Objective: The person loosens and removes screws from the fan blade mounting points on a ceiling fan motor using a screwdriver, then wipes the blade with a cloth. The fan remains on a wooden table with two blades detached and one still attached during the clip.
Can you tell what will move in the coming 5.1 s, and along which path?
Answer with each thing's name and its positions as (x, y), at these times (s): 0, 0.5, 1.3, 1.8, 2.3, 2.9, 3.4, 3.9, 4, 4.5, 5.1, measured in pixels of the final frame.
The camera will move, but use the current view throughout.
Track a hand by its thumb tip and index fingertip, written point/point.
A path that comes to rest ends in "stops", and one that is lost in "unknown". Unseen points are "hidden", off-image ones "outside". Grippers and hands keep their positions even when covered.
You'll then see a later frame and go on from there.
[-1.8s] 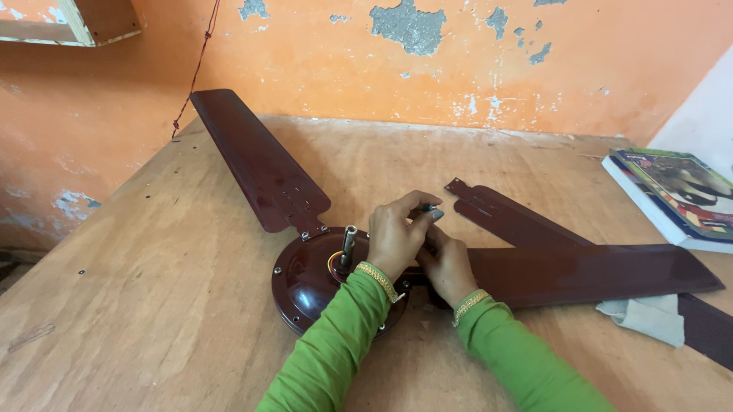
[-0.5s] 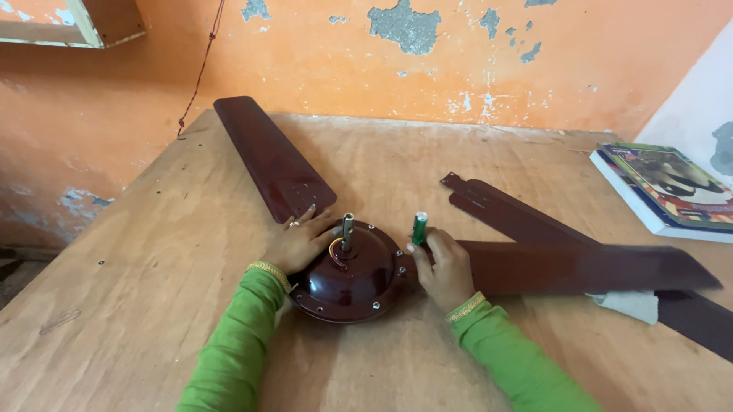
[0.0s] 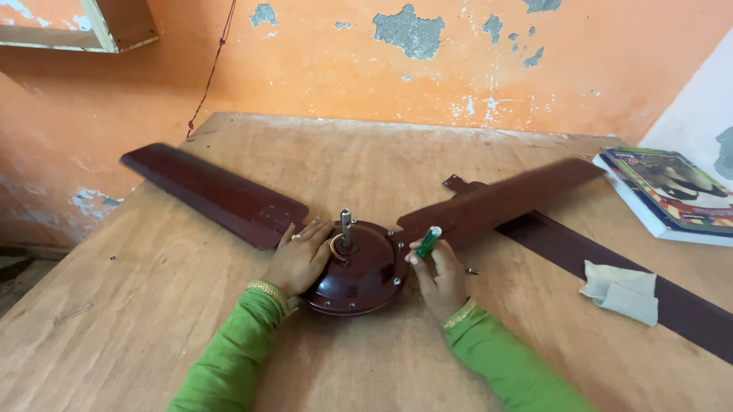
maroon ceiling fan motor with two blades: (349, 269) (359, 265) (358, 269) (359, 292) (362, 287) (367, 285) (370, 286) (367, 288) (370, 291) (375, 308) (358, 299)
green-handled screwdriver: (426, 246) (435, 240) (423, 251) (418, 254) (431, 249) (495, 223) (538, 246) (566, 233) (539, 229) (452, 205) (389, 177)
separate maroon fan blade: (578, 253) (578, 253) (578, 253) (578, 253) (578, 253) (578, 253) (578, 253) (578, 253) (578, 253) (573, 233) (521, 191)
off-white cloth: (621, 292) (621, 292) (621, 292) (621, 292) (621, 292) (621, 292) (621, 292) (621, 292) (621, 292) (621, 292) (605, 273)
left hand: (328, 244)/(331, 222) (341, 251)/(334, 225) (327, 249)/(312, 244) (333, 282)/(296, 277) (327, 304)/(301, 271) (383, 295)/(361, 235) (384, 294)/(365, 236) (381, 297)/(364, 237) (381, 301)/(366, 239) (381, 331)/(370, 262) (361, 271)/(348, 209)
right hand: (415, 255)/(417, 246) (422, 249)/(432, 226) (409, 256)/(413, 244) (414, 265)/(408, 251) (416, 247)/(419, 250) (489, 224)/(496, 217) (533, 248)/(549, 247) (549, 239)/(568, 230) (533, 235)/(540, 226) (452, 212)/(460, 201) (388, 188)/(386, 162)

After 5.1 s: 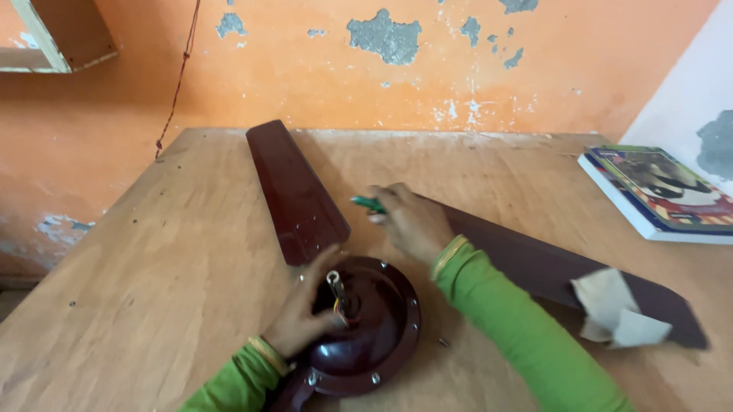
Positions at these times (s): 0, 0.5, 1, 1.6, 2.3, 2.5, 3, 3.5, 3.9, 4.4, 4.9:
green-handled screwdriver: (376, 206) (372, 296) outside outside stops
separate maroon fan blade: (533, 265) (472, 310) (456, 296) (462, 289) (458, 288) (456, 289) (455, 291) (456, 289) (455, 292) (470, 263) (450, 287)
off-white cloth: (616, 311) (578, 329) (567, 338) (411, 256) (550, 254) (380, 246) (558, 250) (314, 256) (471, 236) (619, 255) (627, 256)
left hand: (350, 321)/(333, 246) (276, 243)/(317, 243) (301, 257)/(302, 240) (313, 264)/(310, 242) (313, 265)/(307, 226) (313, 265)/(306, 226) (318, 266)/(313, 231) (314, 264)/(305, 223) (317, 268)/(304, 223) (319, 265)/(318, 224) (305, 258)/(258, 229)
right hand: (375, 218)/(372, 190) (365, 254)/(367, 229) (463, 362)/(470, 351) (422, 272)/(408, 255) (548, 259)/(545, 244) (390, 271)/(383, 250) (555, 257)/(552, 247) (328, 267)/(319, 240) (477, 242)/(471, 228) (636, 244)/(635, 235) (683, 263)/(662, 246)

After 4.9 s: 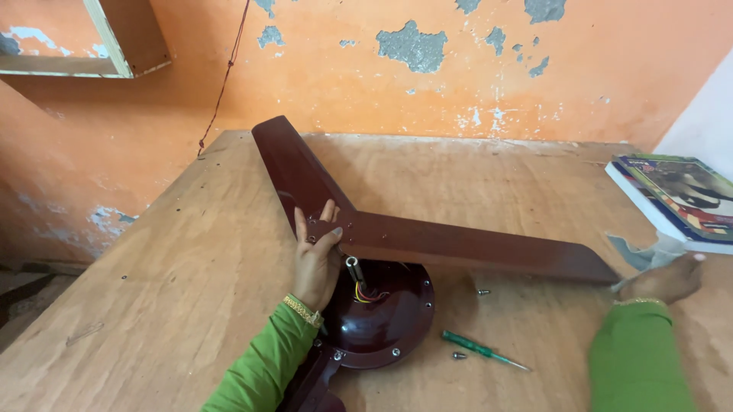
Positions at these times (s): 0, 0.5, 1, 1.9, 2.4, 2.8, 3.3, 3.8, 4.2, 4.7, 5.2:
separate maroon fan blade: (464, 246) (458, 247) (451, 243) (446, 239) stops
off-white cloth: (648, 254) (444, 237) (475, 224) (363, 224) (555, 246) (405, 240) (420, 236) (421, 236) (422, 237) (421, 237) (347, 221)
left hand: (334, 231)/(293, 207) (337, 229)/(306, 201) (332, 232)/(335, 204) (308, 219)/(336, 203) (311, 216)/(335, 200) (313, 219)/(334, 202) (317, 220)/(334, 205) stops
right hand: (702, 257)/(682, 241) (462, 245)/(448, 231) (492, 226)/(485, 216) (374, 251)/(362, 221) (552, 245)/(561, 230) (418, 262)/(402, 237) (434, 252)/(423, 238) (434, 253)/(422, 236) (434, 254)/(422, 238) (433, 255)/(422, 237) (366, 246)/(344, 222)

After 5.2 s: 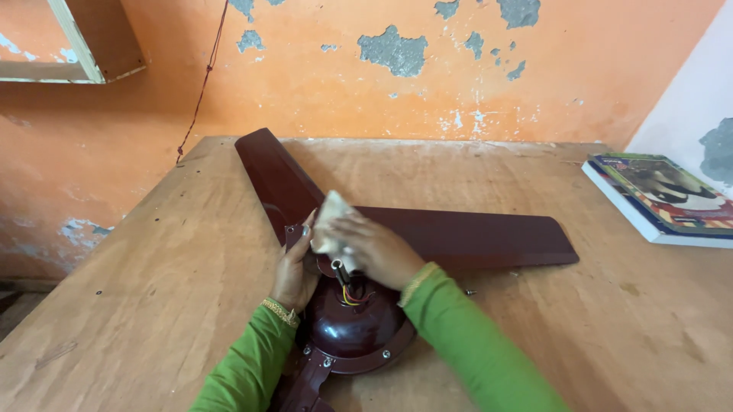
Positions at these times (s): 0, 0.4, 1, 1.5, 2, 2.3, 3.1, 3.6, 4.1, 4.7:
off-white cloth: (333, 227) (534, 235) (381, 220) (394, 216) (549, 238) (514, 229) (535, 238) (430, 231) (475, 232) (377, 261)
right hand: (354, 251)/(331, 227) (532, 239)/(536, 225) (389, 236)/(383, 217) (405, 214)/(405, 202) (556, 242)/(556, 235) (515, 232)/(520, 219) (538, 239)/(546, 237) (437, 246)/(433, 233) (484, 238)/(482, 224) (388, 270)/(374, 251)

